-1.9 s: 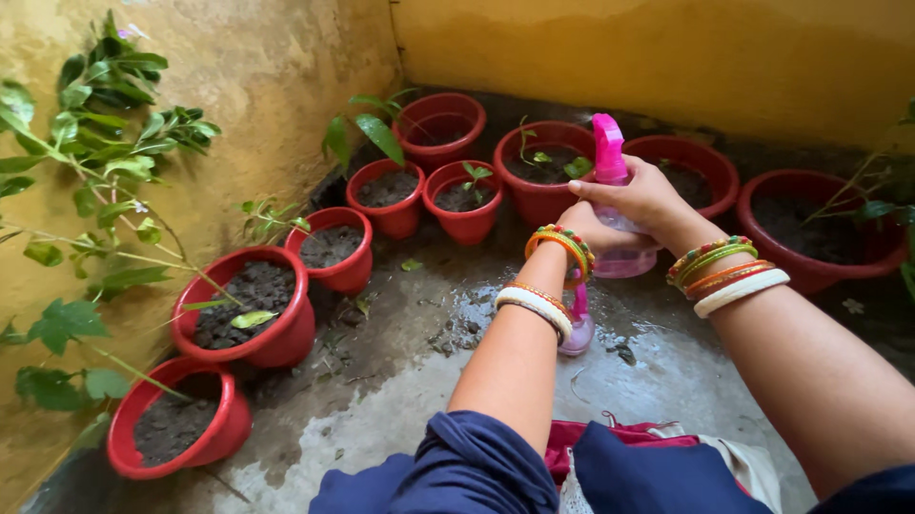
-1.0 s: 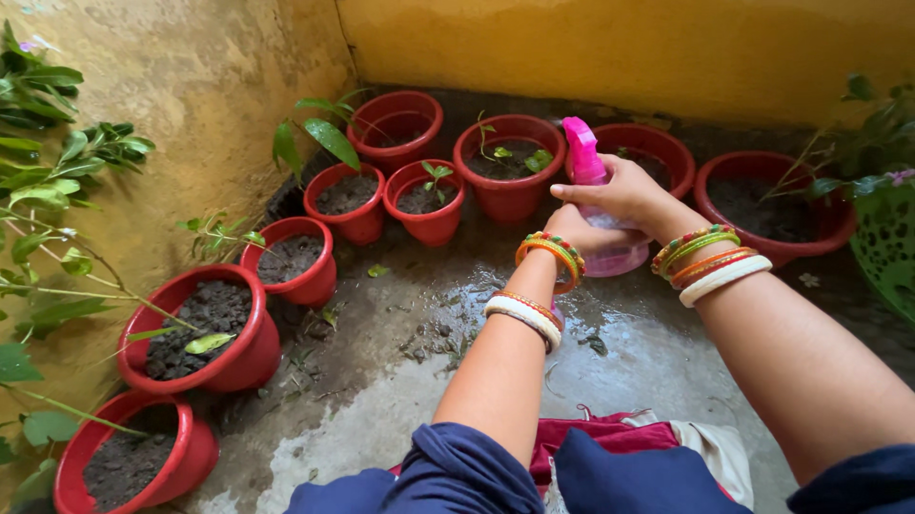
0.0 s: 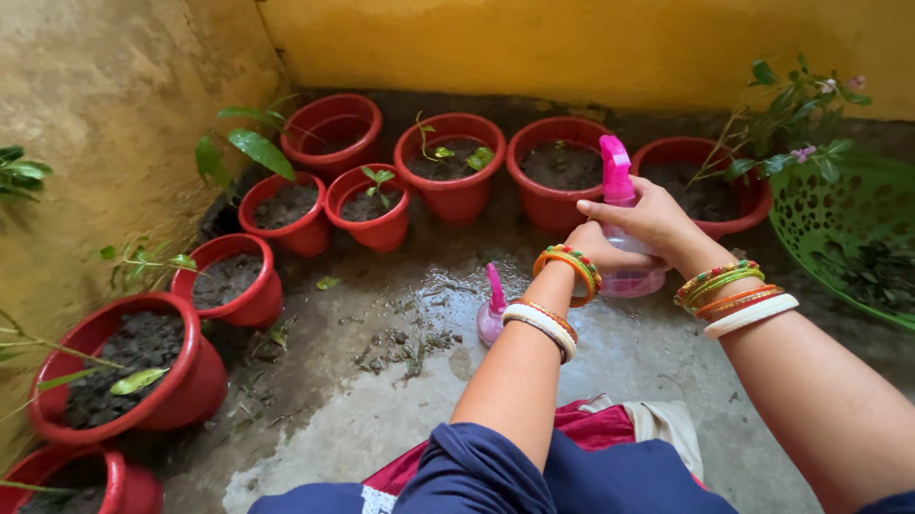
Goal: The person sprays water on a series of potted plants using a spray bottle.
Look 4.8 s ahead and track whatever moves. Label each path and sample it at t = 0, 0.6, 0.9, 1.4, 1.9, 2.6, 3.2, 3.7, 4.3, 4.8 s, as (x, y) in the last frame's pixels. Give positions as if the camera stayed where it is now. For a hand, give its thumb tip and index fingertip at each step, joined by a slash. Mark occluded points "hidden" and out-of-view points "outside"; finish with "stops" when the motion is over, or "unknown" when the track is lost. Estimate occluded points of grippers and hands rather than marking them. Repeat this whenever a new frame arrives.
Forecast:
pink translucent spray bottle: (623, 226) (638, 226) (649, 224) (735, 220) (824, 229) (832, 231) (818, 227) (816, 223) (818, 217) (732, 202)
left hand: (656, 271)/(646, 233) (672, 271)/(659, 231) (681, 274)/(670, 235) (749, 283)/(749, 244) (838, 299)/(824, 258) (848, 299)/(823, 256) (844, 290)/(834, 238) (840, 288)/(827, 230) (834, 283)/(821, 233) (752, 266)/(740, 215)
right hand: (585, 208)/(604, 202) (600, 206)/(617, 198) (613, 202)/(631, 194) (699, 189)/(722, 182) (795, 191)/(812, 188) (801, 193)/(814, 191) (782, 189)/(802, 185) (784, 185)/(800, 184) (786, 177)/(803, 174) (699, 170)/(716, 160)

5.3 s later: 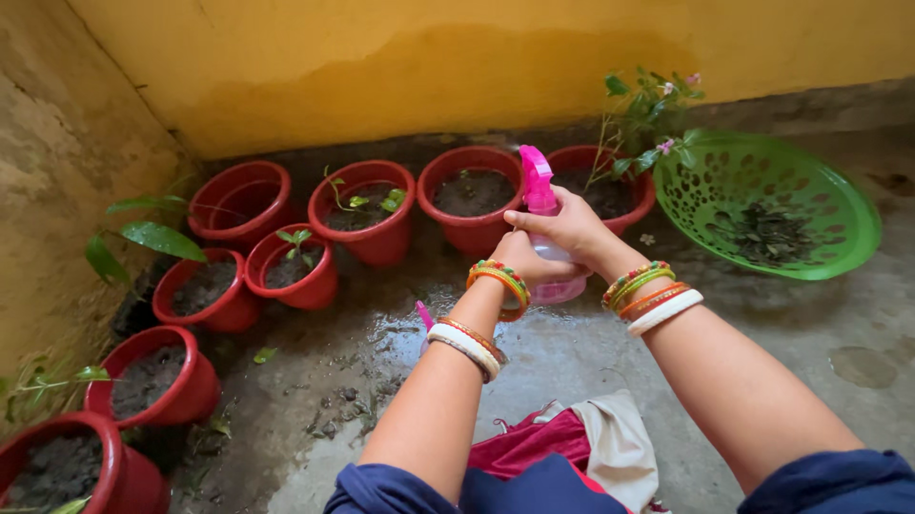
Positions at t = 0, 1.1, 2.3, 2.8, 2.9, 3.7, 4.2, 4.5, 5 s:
pink translucent spray bottle: (546, 233) (540, 241) (482, 239) (442, 234) (440, 234) (434, 239) (433, 239) (434, 240) (414, 250)
left hand: (581, 274)/(560, 230) (572, 280)/(557, 242) (520, 277)/(500, 246) (480, 263)/(459, 237) (478, 263)/(462, 236) (474, 266)/(457, 238) (474, 269)/(464, 243) (474, 268)/(465, 240) (458, 278)/(444, 249)
right hand: (509, 218)/(519, 206) (502, 227)/(513, 214) (444, 235)/(456, 209) (402, 227)/(411, 203) (401, 225)/(410, 206) (394, 233)/(402, 219) (393, 237)/(404, 219) (393, 237)/(405, 219) (372, 252)/(385, 228)

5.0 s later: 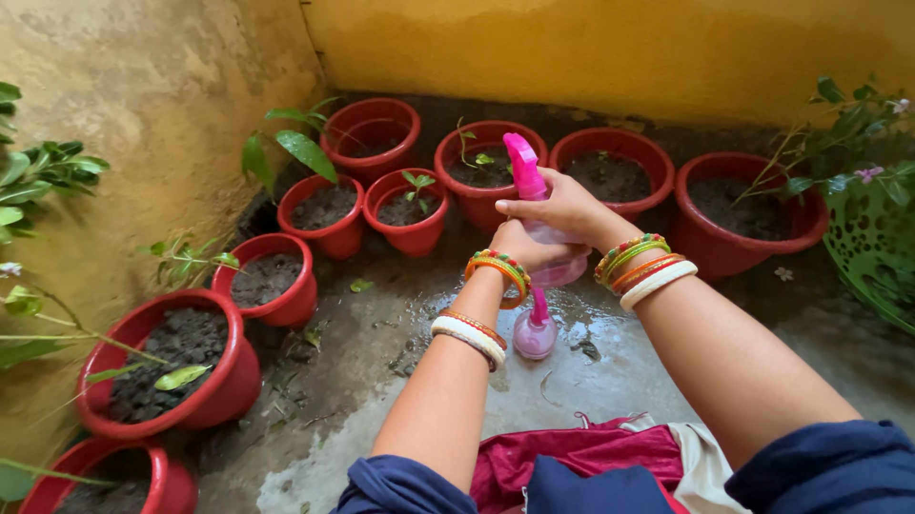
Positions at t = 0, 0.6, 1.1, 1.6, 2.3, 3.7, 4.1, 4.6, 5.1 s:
pink translucent spray bottle: (540, 217) (499, 230) (492, 235) (491, 234) (420, 218) (353, 232) (301, 289) (285, 309) (198, 345)
left hand: (582, 253)/(567, 223) (541, 260)/(521, 232) (536, 266)/(519, 237) (529, 268)/(509, 239) (467, 254)/(425, 206) (404, 270)/(386, 226) (352, 314)/(337, 273) (339, 334)/(285, 287) (271, 385)/(177, 337)
right hand: (502, 208)/(513, 189) (459, 222)/(472, 202) (454, 228)/(465, 204) (452, 227)/(465, 200) (375, 212)/(392, 187) (298, 231)/(320, 197) (239, 290)/(267, 255) (219, 312)/(248, 278) (123, 360)/(156, 294)

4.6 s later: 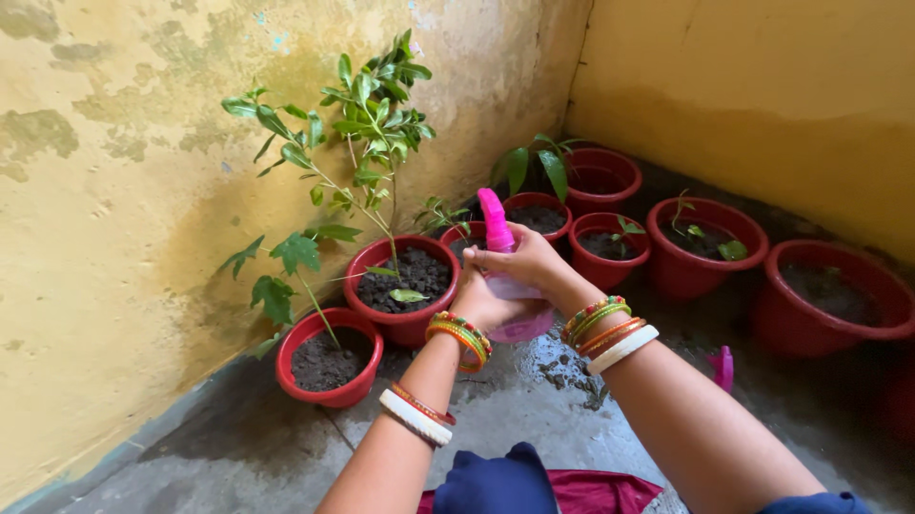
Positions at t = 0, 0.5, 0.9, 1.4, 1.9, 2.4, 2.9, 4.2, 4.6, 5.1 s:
pink translucent spray bottle: (508, 271) (465, 266) (425, 270) (417, 278) (428, 279) (442, 275) (438, 276) (287, 405) (283, 432) (288, 441)
left hand: (544, 306)/(509, 256) (510, 313)/(452, 256) (469, 328)/(410, 272) (464, 332)/(406, 281) (470, 342)/(423, 280) (483, 339)/(435, 278) (481, 338)/(431, 279) (349, 472)/(262, 415) (229, 457)/(301, 408) (363, 505)/(268, 430)
right hand: (470, 253)/(486, 239) (424, 255)/(444, 223) (381, 281)/(392, 230) (371, 283)/(383, 232) (382, 282)/(403, 235) (396, 271)/(418, 234) (390, 275)/(410, 235) (214, 418)/(273, 323) (205, 460)/(270, 354) (243, 478)/(263, 357)

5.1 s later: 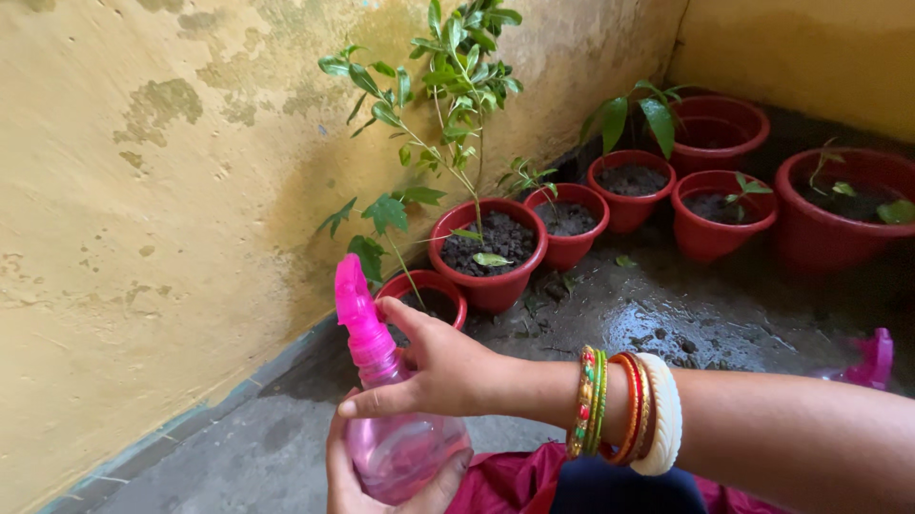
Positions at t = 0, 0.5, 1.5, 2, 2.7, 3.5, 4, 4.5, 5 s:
pink translucent spray bottle: (389, 388) (398, 374) (413, 344) (425, 335) (434, 326) (540, 202) (542, 204) stops
left hand: (458, 455)/(370, 377) (466, 437)/(377, 371) (481, 400)/(391, 354) (491, 386)/(401, 343) (504, 375)/(412, 331) (603, 277)/(499, 215) (611, 275)/(502, 216) (609, 279)/(505, 220) (612, 285)/(509, 223)
right hand: (354, 417)/(365, 309) (369, 395)/(372, 300) (389, 368)/(393, 281) (400, 358)/(397, 280) (409, 346)/(401, 265) (520, 212)/(513, 173) (521, 217)/(514, 177) stops

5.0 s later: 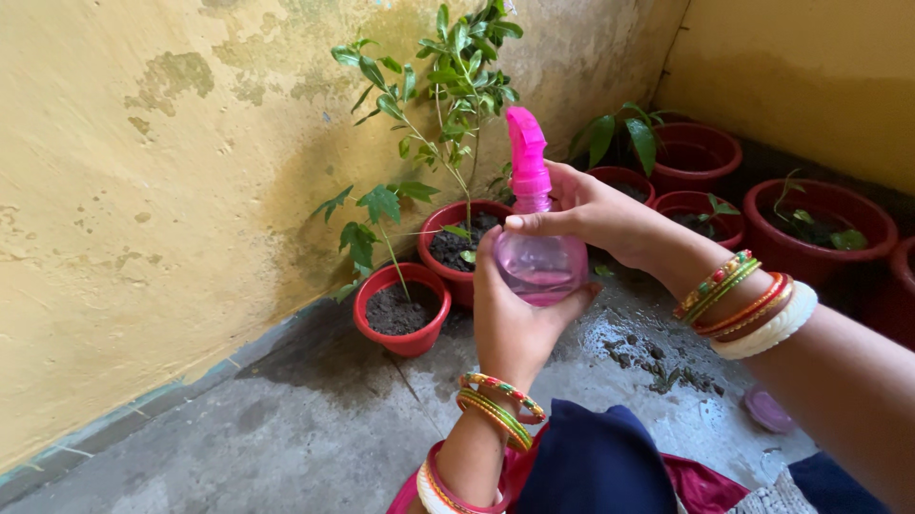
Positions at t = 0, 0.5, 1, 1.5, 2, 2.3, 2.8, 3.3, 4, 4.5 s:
pink translucent spray bottle: (536, 217) (545, 214) (617, 179) (658, 171) (664, 195) (655, 214) (664, 201) (716, 190) (682, 213) (684, 218)
left hand: (597, 289)/(504, 227) (610, 285)/(523, 219) (667, 258)/(584, 189) (708, 242)/(605, 180) (713, 265)/(625, 214) (706, 280)/(614, 232) (711, 272)/(622, 219) (730, 253)/(665, 176) (704, 261)/(664, 205) (702, 267)/(657, 216)
right hand: (513, 225)/(508, 186) (520, 221)/(519, 182) (573, 167)/(596, 148) (622, 164)/(640, 153) (627, 186)/(643, 180) (618, 209)/(636, 197) (629, 195)/(650, 184) (683, 173)/(703, 159) (649, 198)/(666, 188) (653, 204)/(669, 194)

